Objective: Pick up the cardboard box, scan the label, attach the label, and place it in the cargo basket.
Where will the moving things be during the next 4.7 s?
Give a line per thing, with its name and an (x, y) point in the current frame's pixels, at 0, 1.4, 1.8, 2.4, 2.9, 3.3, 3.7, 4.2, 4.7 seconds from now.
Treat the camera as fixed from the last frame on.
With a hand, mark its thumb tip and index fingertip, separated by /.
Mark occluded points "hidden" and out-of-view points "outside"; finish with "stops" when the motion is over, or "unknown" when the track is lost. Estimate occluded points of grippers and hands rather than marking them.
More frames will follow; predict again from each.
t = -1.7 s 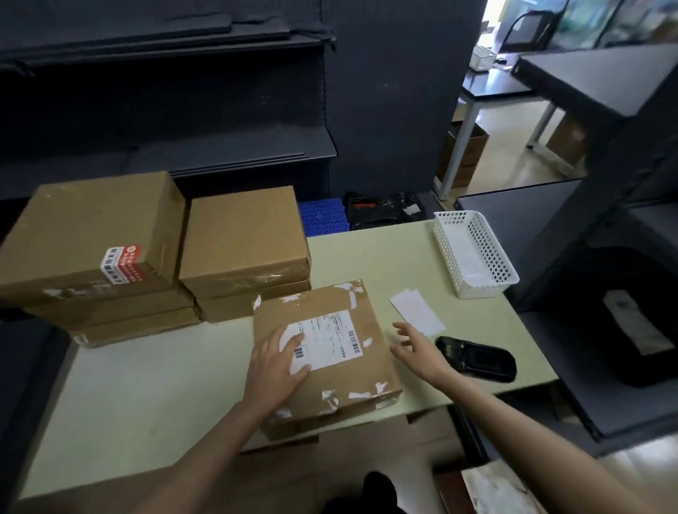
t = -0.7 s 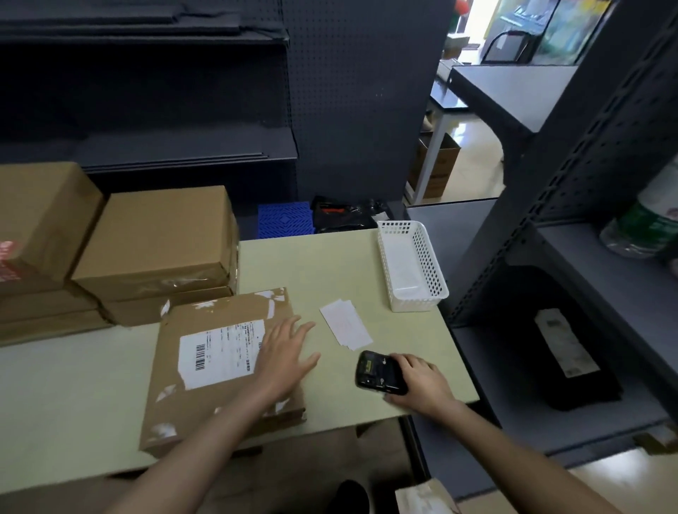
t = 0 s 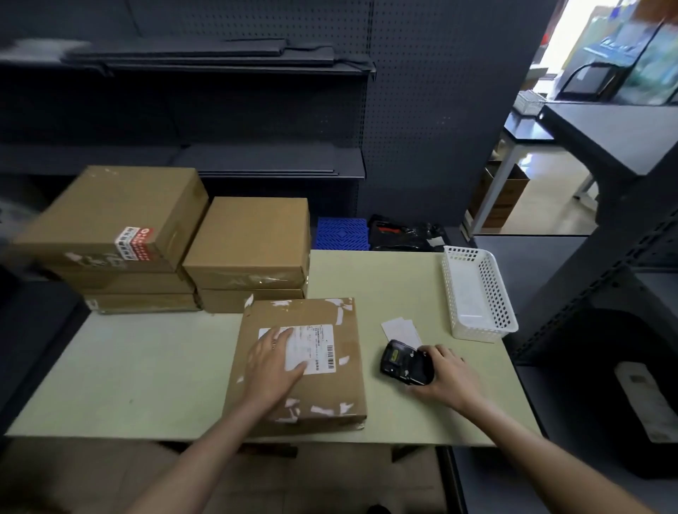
cardboard box with white shipping label: (299, 360) (310, 351) (286, 353) (266, 354) (264, 354) (268, 356) (279, 364) (284, 364) (285, 359)
black handheld barcode scanner: (415, 367) (372, 364) (376, 341) (354, 336) (346, 333) (347, 333) (350, 360) (369, 369) (433, 389)
left hand: (307, 357)/(288, 324) (275, 351)/(254, 313) (260, 347)/(237, 301) (241, 345)/(221, 296) (236, 346)/(217, 297) (231, 351)/(210, 306) (235, 376)/(217, 331) (257, 372)/(254, 338) (343, 356)/(346, 326)
right hand: (404, 386)/(418, 348) (355, 378)/(376, 346) (363, 363)/(373, 324) (345, 359)/(348, 316) (338, 357)/(338, 314) (331, 357)/(343, 315) (330, 382)/(350, 342) (347, 389)/(371, 352) (416, 404)/(435, 368)

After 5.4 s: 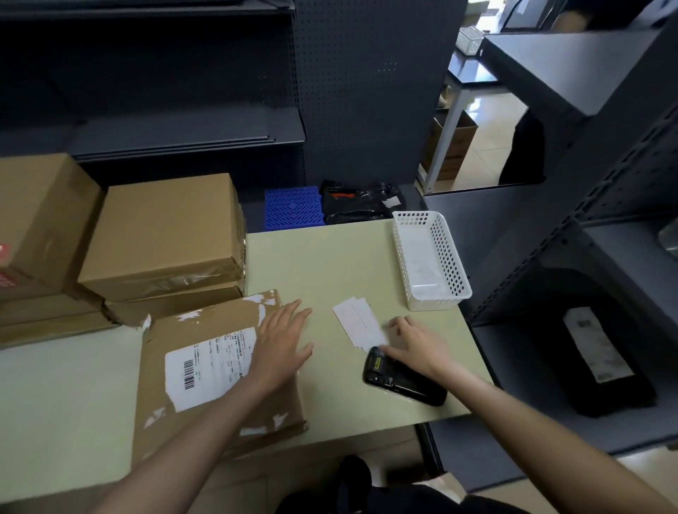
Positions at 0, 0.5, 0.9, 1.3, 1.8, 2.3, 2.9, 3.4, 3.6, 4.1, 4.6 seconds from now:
white label sheet with red print: (359, 322) (359, 322) (353, 322) (353, 313) (290, 299) (233, 305) (211, 319) (217, 327) (224, 324) (237, 315) (253, 299)
left hand: (312, 340)/(308, 306) (275, 343)/(269, 309) (271, 346)/(265, 316) (284, 337)/(277, 313) (271, 303)/(269, 304) (219, 298)/(221, 309) (200, 307)/(196, 318) (206, 308)/(204, 320) (216, 315)/(214, 327) (227, 315)/(226, 323) (234, 329)/(235, 334)
right hand: (377, 345)/(388, 324) (356, 328)/(370, 308) (356, 324)/(368, 315) (359, 310)/(372, 315) (296, 300)/(311, 304) (250, 297)/(257, 297) (251, 297)/(247, 302) (257, 304)/(254, 309) (270, 302)/(265, 307) (254, 307)/(261, 323) (266, 293)/(271, 308)

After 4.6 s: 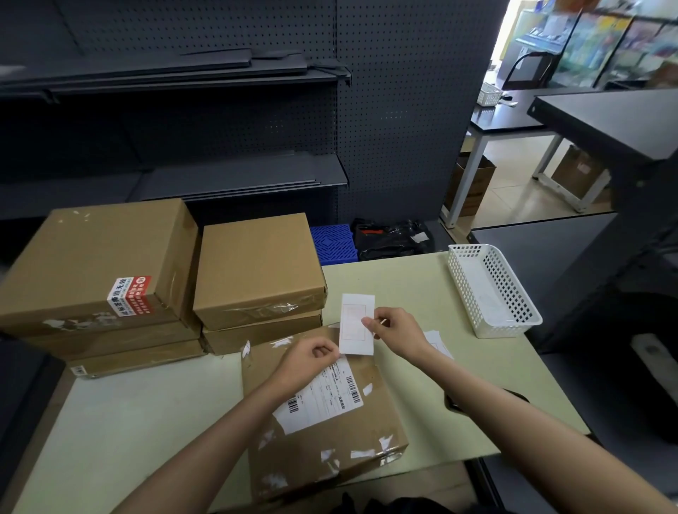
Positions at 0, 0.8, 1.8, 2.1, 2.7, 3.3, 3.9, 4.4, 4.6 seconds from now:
white label sheet with red print: (357, 324) (336, 328) (321, 335) (315, 335) (313, 335) (313, 335) (343, 339) (354, 341) (344, 340)
left hand: (339, 353)/(342, 357) (343, 341)/(343, 345) (346, 347)/(348, 351) (343, 347)/(341, 354) (342, 350)/(338, 357) (343, 346)/(340, 354) (341, 346)/(344, 350) (343, 360)/(346, 365) (330, 339)/(334, 356)
right hand: (363, 319)/(371, 333) (341, 348)/(348, 343) (350, 349)/(345, 350) (351, 349)/(341, 349) (347, 350)/(345, 351) (350, 347)/(342, 348) (358, 341)/(356, 345) (360, 336)/(360, 355) (356, 341)/(359, 349)

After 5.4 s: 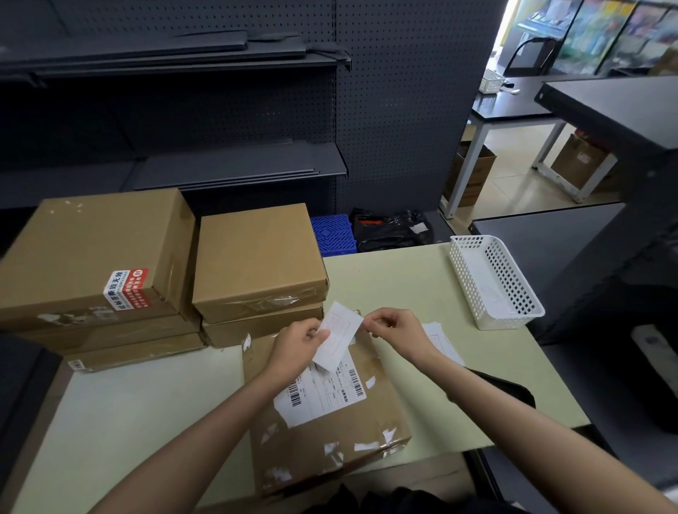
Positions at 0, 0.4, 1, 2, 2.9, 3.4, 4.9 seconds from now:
left hand: (325, 331)/(328, 337) (325, 332)/(328, 338) (350, 328)/(346, 324) (346, 340)/(350, 343) (351, 336)/(351, 342) (342, 326)/(345, 328) (325, 309)/(327, 309)
right hand: (363, 323)/(362, 326) (365, 322)/(363, 326) (352, 329)/(348, 333) (353, 343)/(353, 345) (359, 342)/(355, 343) (365, 335)/(361, 335) (370, 348)/(367, 356)

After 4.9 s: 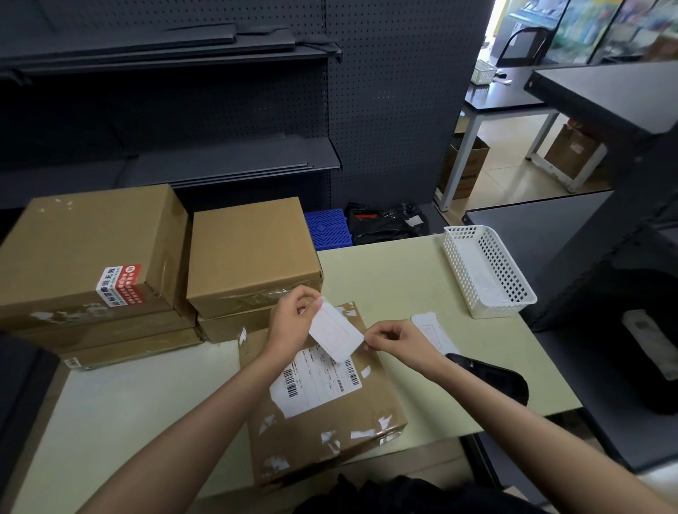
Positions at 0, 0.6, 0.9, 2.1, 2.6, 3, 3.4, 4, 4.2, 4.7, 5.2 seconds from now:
white label sheet with red print: (334, 330) (331, 331) (330, 331) (333, 327) (347, 338) (338, 355) (331, 355) (331, 354) (327, 349) (324, 343) (310, 311)
left hand: (319, 300)/(321, 300) (312, 301)/(316, 302) (314, 305)/(316, 301) (346, 336)/(346, 340) (349, 335)/(354, 325) (346, 329)/(346, 332) (347, 328)/(347, 330) (341, 322)/(342, 326) (332, 314)/(331, 320) (334, 314)/(336, 315) (332, 274)/(332, 275)
right hand: (365, 338)/(361, 346) (363, 339)/(360, 343) (360, 338)/(359, 343) (352, 337)/(351, 338) (360, 336)/(353, 338) (361, 331)/(354, 335) (355, 331)/(352, 334) (355, 329)/(354, 340) (356, 338)/(355, 345) (354, 340)/(356, 345) (346, 312)/(350, 317)

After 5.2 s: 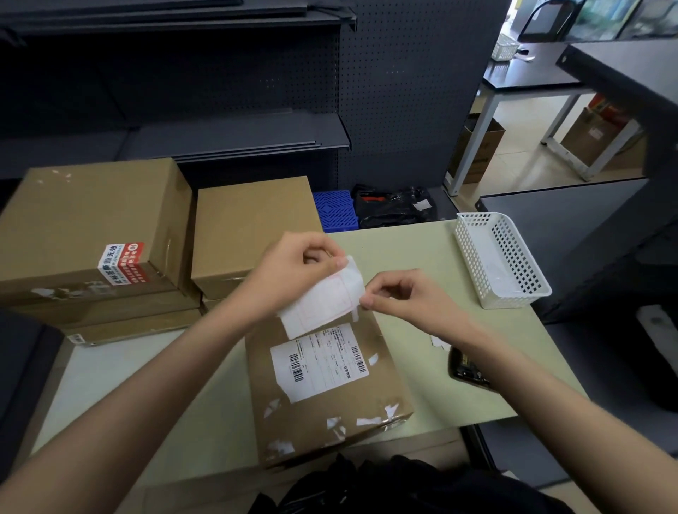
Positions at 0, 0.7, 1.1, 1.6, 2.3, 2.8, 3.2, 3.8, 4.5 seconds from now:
white label sheet with red print: (322, 299) (332, 267) (333, 269) (340, 270) (351, 268) (362, 253) (372, 245) (385, 245) (390, 238)
left hand: (346, 261)/(346, 262) (352, 246)/(356, 240) (355, 243)/(353, 239) (358, 237)/(353, 234) (365, 236)/(363, 231) (383, 239)/(367, 223) (393, 243)/(390, 237) (386, 247)/(389, 242) (383, 251)/(391, 242)
right hand: (359, 301)/(363, 306) (384, 238)/(384, 246) (391, 245)/(386, 252) (392, 252)/(386, 253) (399, 252)/(395, 251) (389, 247)/(392, 250) (391, 247)/(392, 248) (388, 252)/(386, 249) (387, 252)/(385, 248)

